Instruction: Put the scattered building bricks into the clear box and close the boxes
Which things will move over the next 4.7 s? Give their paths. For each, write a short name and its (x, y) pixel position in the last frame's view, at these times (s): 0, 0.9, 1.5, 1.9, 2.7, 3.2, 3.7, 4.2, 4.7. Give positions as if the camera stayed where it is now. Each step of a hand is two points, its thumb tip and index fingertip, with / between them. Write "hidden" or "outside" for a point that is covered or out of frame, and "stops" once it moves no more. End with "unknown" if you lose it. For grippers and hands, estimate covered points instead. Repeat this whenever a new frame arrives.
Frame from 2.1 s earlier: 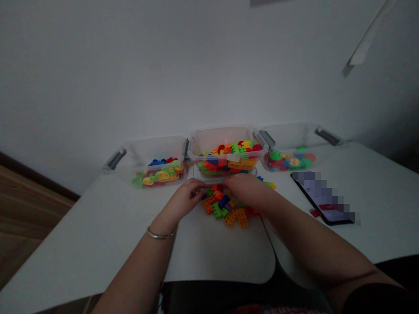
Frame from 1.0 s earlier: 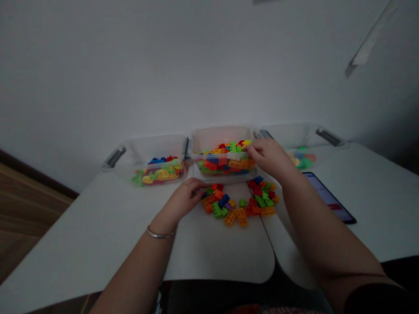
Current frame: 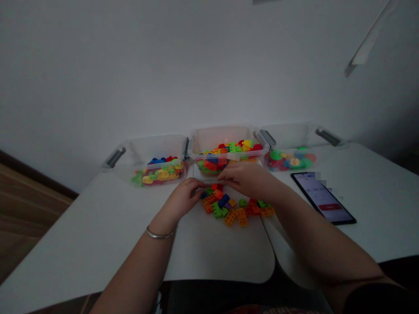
small red brick: (220, 188) (224, 180) (227, 174) (250, 139) hidden hidden hidden hidden hidden
right hand: (224, 179)/(217, 182) (227, 187)/(224, 190) (231, 177)/(223, 175) (252, 144)/(245, 135) (235, 157)/(240, 141) (236, 155)/(233, 134) (219, 185)/(213, 187) (225, 186)/(219, 189) (230, 186)/(229, 188)

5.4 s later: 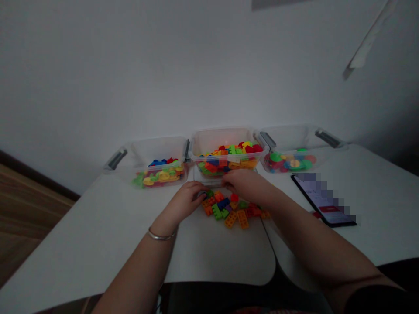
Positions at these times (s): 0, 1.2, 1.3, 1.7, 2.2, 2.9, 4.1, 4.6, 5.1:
small red-orange brick: hidden (243, 147) (249, 138) hidden hidden hidden hidden hidden hidden
square orange brick: (219, 197) (219, 197) (219, 197) (219, 197) (219, 197) hidden (230, 189) (235, 155) (240, 149)
right hand: (229, 186)/(223, 189) (244, 150)/(236, 144) (250, 143)/(245, 135) (240, 152)/(234, 152) (234, 163)/(233, 156) (222, 194)/(219, 197) (233, 189)/(231, 187) (238, 159)/(232, 148) (246, 148)/(240, 151)

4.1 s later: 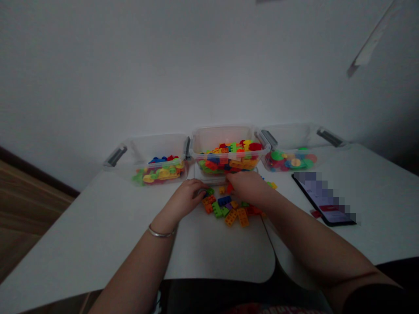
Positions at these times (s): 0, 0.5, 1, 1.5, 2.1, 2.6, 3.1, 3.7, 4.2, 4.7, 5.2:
square orange brick: (230, 188) (233, 153) (239, 148) stops
small yellow brick: (222, 190) (222, 190) (222, 190) (222, 190) (222, 190) (222, 186) (221, 182) (251, 141) (250, 146) hidden hidden
right hand: (232, 188)/(231, 185) (238, 157)/(232, 146) (246, 146)/(240, 149) (241, 150)/(239, 147) (225, 184)/(216, 191) (227, 191)/(223, 200) (222, 183)/(214, 181) (252, 144)/(247, 138) (253, 144)/(248, 146) (241, 155)/(242, 154) (239, 160)/(239, 151)

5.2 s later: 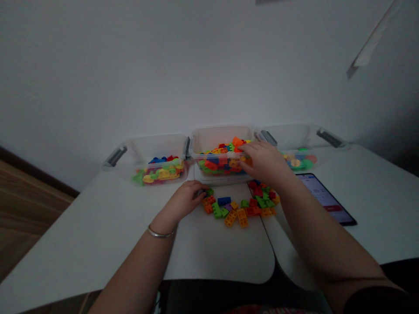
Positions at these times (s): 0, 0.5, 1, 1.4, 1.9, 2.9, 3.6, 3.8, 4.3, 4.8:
long blue brick: (225, 201) (225, 201) (225, 195) (225, 194) (232, 163) (242, 144) stops
right hand: (240, 159)/(240, 150) (227, 181)/(224, 183) (227, 191)/(225, 193) (228, 194)/(224, 193) (235, 167)/(226, 158) (237, 155)/(239, 147) (238, 156)/(232, 153) (223, 176)/(217, 177) (217, 194)/(206, 194) (223, 190)/(221, 192)

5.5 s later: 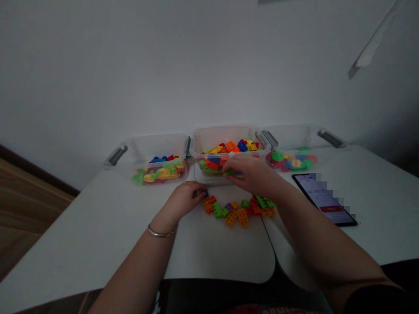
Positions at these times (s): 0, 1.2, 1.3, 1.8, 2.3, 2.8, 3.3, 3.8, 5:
small blue brick: (205, 194) (204, 194) (204, 194) (204, 194) (205, 187) (208, 188) (214, 182) (256, 137) hidden
left hand: (202, 193)/(208, 191) (202, 194)/(207, 191) (202, 194)/(207, 192) (202, 195)/(206, 193) (205, 191)/(205, 188) (208, 193)/(209, 185) (208, 192)/(208, 186) (207, 197)/(210, 193) (208, 200)/(211, 194)
right hand: (228, 175)/(223, 175) (237, 157)/(237, 155) (237, 159)/(237, 154) (243, 154)/(236, 142) (220, 176)/(214, 171) (213, 192)/(207, 184) (215, 184)/(211, 181) (257, 142)/(252, 133) (247, 151)/(247, 151)

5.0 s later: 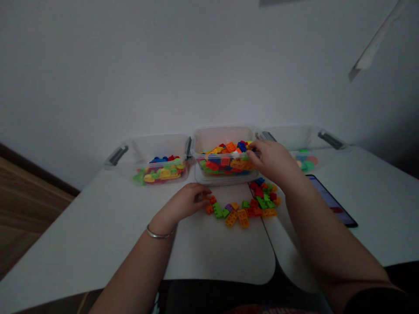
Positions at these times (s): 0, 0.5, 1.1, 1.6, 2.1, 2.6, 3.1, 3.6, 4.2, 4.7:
small yellow brick: hidden (204, 198) (208, 183) (209, 183) (240, 149) (253, 148) hidden hidden hidden hidden
small orange brick: (213, 200) (213, 200) (213, 200) (213, 200) (213, 200) (213, 200) (213, 200) (211, 200) (207, 181) (212, 185)
left hand: (209, 200)/(212, 195) (207, 201)/(211, 195) (209, 186)/(204, 176) (210, 186)/(209, 180) (208, 190)/(211, 186) (209, 196)/(214, 195) (210, 198)/(216, 196) (213, 202)/(215, 199) (209, 182)/(203, 174) (213, 187)/(207, 176)
right hand: (248, 151)/(248, 151) (246, 152)/(246, 145) (214, 182)/(212, 178) (206, 187)/(213, 181) (239, 155)/(239, 148) (256, 148)/(252, 150) (246, 151)/(250, 147) (246, 151)/(248, 140) (217, 183)/(209, 177) (211, 190)/(207, 184)

